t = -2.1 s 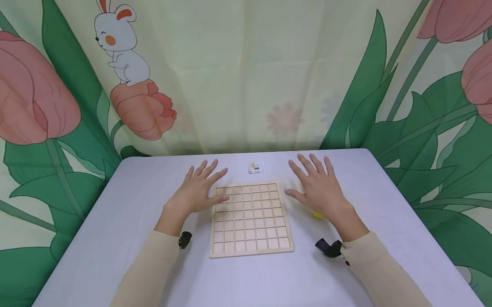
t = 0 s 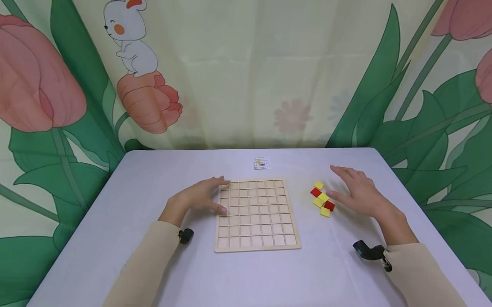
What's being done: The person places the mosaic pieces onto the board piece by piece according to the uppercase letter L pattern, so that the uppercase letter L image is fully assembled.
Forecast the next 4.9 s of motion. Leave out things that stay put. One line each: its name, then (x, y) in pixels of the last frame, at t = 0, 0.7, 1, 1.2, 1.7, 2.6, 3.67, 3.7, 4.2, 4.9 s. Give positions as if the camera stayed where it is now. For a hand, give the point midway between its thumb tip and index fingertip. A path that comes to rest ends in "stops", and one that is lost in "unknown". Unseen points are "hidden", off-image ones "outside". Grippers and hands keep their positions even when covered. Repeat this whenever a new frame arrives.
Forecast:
yellow square mosaic tile: (319, 185) (319, 185) (319, 185) (319, 185) (319, 185) (325, 182) (311, 174) (311, 174) (296, 171) (277, 169)
right hand: (332, 182) (329, 191) (327, 187) (325, 187) (321, 187) (327, 184) (312, 176) (311, 176) (297, 172) (279, 171)

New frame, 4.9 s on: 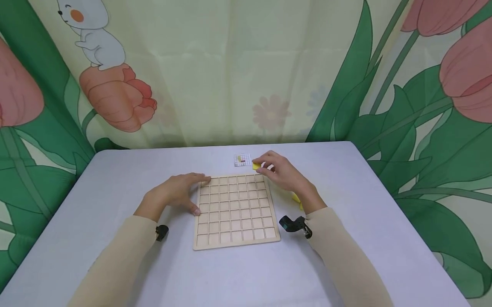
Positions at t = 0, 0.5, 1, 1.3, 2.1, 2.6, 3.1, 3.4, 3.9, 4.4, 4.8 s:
yellow square mosaic tile: (256, 166) (247, 168) (235, 169) (229, 173) (221, 185) (222, 188) stops
right hand: (258, 168) (246, 170) (236, 171) (230, 174) (221, 186) (222, 187) (223, 189) (231, 190) (258, 184) (273, 182) (284, 179)

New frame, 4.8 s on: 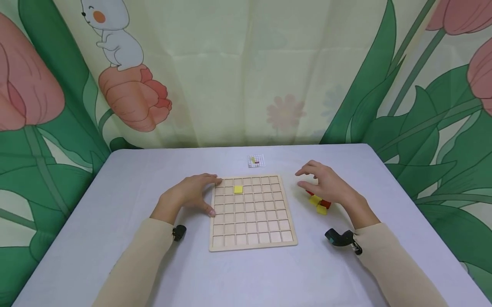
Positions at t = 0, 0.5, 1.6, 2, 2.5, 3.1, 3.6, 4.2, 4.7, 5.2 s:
yellow square mosaic tile: (321, 209) (321, 209) (321, 209) (321, 209) (322, 210) (321, 209) (320, 207) (313, 199) (306, 193) (297, 187)
right hand: (300, 181) (309, 184) (324, 206) (324, 210) (324, 211) (323, 212) (321, 210) (314, 203) (307, 196) (297, 191)

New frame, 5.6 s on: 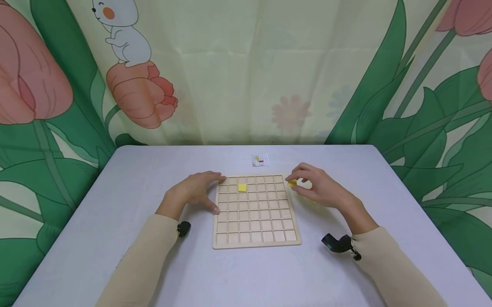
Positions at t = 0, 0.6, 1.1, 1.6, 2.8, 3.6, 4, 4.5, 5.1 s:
yellow square mosaic tile: (292, 182) (278, 179) (268, 178) (259, 181) (244, 191) (242, 196) stops
right hand: (292, 186) (278, 183) (268, 182) (258, 183) (243, 192) (241, 196) (247, 196) (272, 191) (293, 191)

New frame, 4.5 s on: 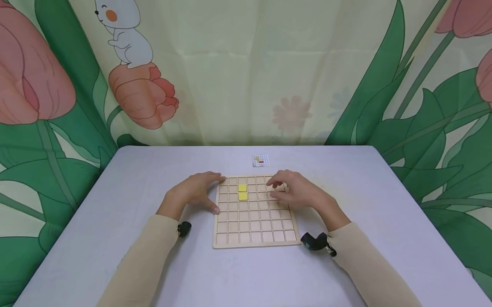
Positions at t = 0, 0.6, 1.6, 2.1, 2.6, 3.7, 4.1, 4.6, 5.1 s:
yellow square mosaic tile: (322, 195) (322, 195) (322, 195) (322, 195) (322, 194) (326, 183) (318, 182) (309, 181) (296, 182)
right hand: (272, 191) (292, 191) (315, 195) (323, 195) (325, 196) (328, 186) (322, 185) (312, 182) (297, 182)

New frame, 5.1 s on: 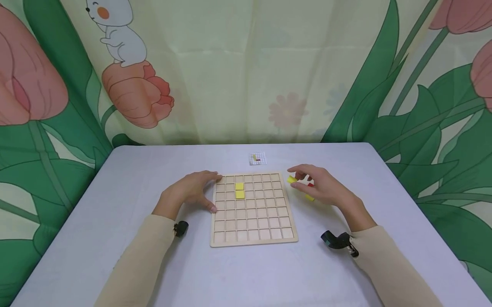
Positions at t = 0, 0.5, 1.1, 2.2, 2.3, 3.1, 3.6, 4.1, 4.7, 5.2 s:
yellow square mosaic tile: (292, 180) (280, 181) (270, 187) (246, 195) (244, 196) (239, 203) stops
right hand: (294, 180) (281, 181) (272, 187) (246, 195) (245, 196) (240, 201) (241, 201) (256, 197) (277, 192) (290, 192)

